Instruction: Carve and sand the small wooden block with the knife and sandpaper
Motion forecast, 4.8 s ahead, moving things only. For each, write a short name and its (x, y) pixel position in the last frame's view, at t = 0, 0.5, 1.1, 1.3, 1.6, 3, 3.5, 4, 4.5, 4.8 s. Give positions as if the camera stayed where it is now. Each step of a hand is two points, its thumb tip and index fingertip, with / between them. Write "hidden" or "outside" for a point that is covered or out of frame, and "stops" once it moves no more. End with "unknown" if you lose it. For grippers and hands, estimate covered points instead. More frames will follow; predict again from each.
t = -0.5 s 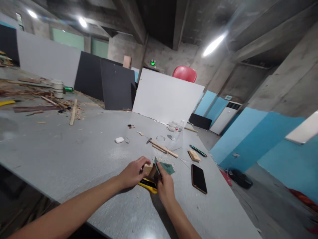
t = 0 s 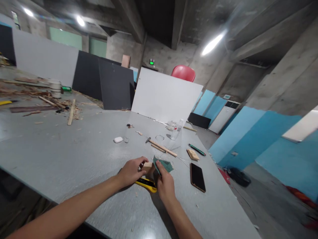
left hand: (144, 172)/(149, 165) (145, 172)/(148, 168) (143, 172)/(147, 171) (145, 171)/(148, 169) (144, 172)/(147, 170) (144, 174)/(145, 171) stops
right hand: (161, 180)/(154, 162) (160, 181)/(153, 163) (158, 180)/(151, 163) (159, 177)/(154, 164) (157, 178)/(151, 162) (157, 176)/(151, 162) (156, 177)/(151, 162) (155, 176)/(150, 163) (155, 174)/(151, 162) (155, 172)/(152, 162)

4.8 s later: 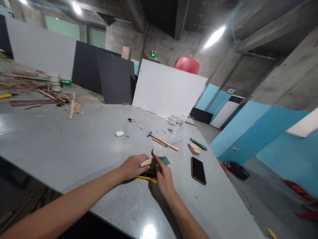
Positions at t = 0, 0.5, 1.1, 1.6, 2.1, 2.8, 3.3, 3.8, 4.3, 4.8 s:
right hand: (157, 165)/(153, 155) (157, 165)/(154, 155) (157, 169)/(152, 156) (157, 168)/(152, 155) (156, 168)/(151, 156) (156, 168)/(151, 156) (155, 169)/(149, 158) (158, 168)/(153, 157) (159, 171)/(153, 157) (160, 171)/(152, 157)

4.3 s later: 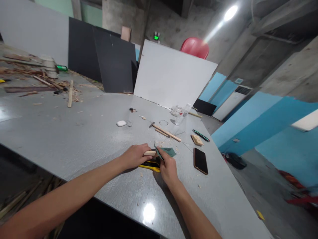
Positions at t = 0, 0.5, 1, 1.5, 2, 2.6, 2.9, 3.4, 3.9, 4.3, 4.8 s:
green sandpaper sheet: (165, 152) (165, 152) (160, 149) (158, 149) (166, 152) (163, 150) (158, 149) (161, 150) (164, 151) stops
right hand: (162, 161)/(156, 147) (163, 161)/(155, 148) (162, 163)/(153, 148) (161, 163)/(151, 149) (162, 159)/(156, 147) (161, 159)/(154, 147) (159, 160)/(151, 148) (159, 159)/(153, 147) (160, 159)/(154, 147) (159, 158)/(154, 147) (157, 156)/(154, 147)

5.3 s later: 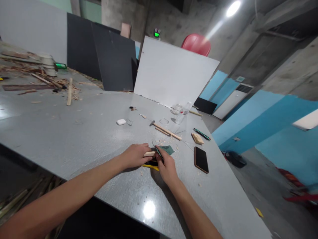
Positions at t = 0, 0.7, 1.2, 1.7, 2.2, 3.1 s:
small wooden block: (149, 154) (148, 154) (152, 154) (148, 140) (144, 135) (141, 133)
green sandpaper sheet: (164, 151) (161, 149) (174, 147) (173, 152) stops
yellow and black utility knife: (151, 165) (151, 165) (151, 165) (151, 165) (148, 160) (159, 151)
left hand: (152, 157)/(150, 157) (152, 157)/(154, 156) (152, 157)/(155, 154) (150, 143)/(152, 141) (148, 137)/(146, 135) (146, 136)/(145, 134)
right hand: (157, 155)/(155, 146) (159, 158)/(153, 147) (170, 151)/(168, 141) (151, 161)/(150, 148) (153, 164)/(150, 159) (158, 153)/(157, 153)

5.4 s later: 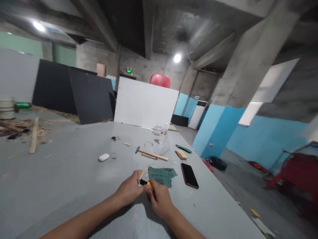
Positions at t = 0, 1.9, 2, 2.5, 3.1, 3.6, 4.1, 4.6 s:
yellow and black utility knife: (148, 185) (146, 193) (147, 192) (149, 188) (148, 192) (149, 187) (149, 184) (148, 188)
left hand: (147, 185)/(144, 175) (144, 200)/(148, 174) (144, 200)/(148, 174) (145, 199)/(147, 173) (145, 202)/(147, 176) (147, 191)/(140, 180) (147, 188)/(138, 179) (146, 193)/(139, 180)
right hand: (147, 187)/(147, 189) (142, 195)/(138, 189) (143, 194)/(139, 189) (144, 190)/(144, 189) (143, 195)/(141, 190) (146, 189)/(145, 182) (146, 187)/(145, 181) (144, 190)/(143, 185)

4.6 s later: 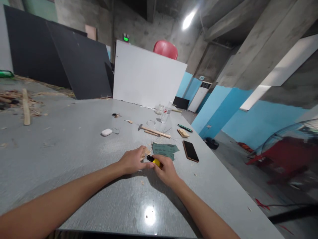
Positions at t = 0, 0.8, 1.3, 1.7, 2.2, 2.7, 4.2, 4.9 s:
yellow and black utility knife: (155, 161) (156, 157) (160, 172) (160, 173) (160, 172) (159, 175) (159, 174) (156, 168)
left hand: (154, 165)/(146, 155) (154, 163)/(146, 153) (154, 170)/(149, 152) (154, 169)/(149, 154) (154, 167)/(148, 156) (155, 176)/(153, 155) (156, 173)/(151, 156) (153, 165)/(146, 157)
right hand: (151, 163)/(150, 159) (154, 156)/(154, 162) (152, 162)/(154, 167) (152, 162)/(153, 168) (152, 161)/(154, 166) (150, 167)/(152, 174) (150, 166)/(153, 172) (151, 160)/(153, 170)

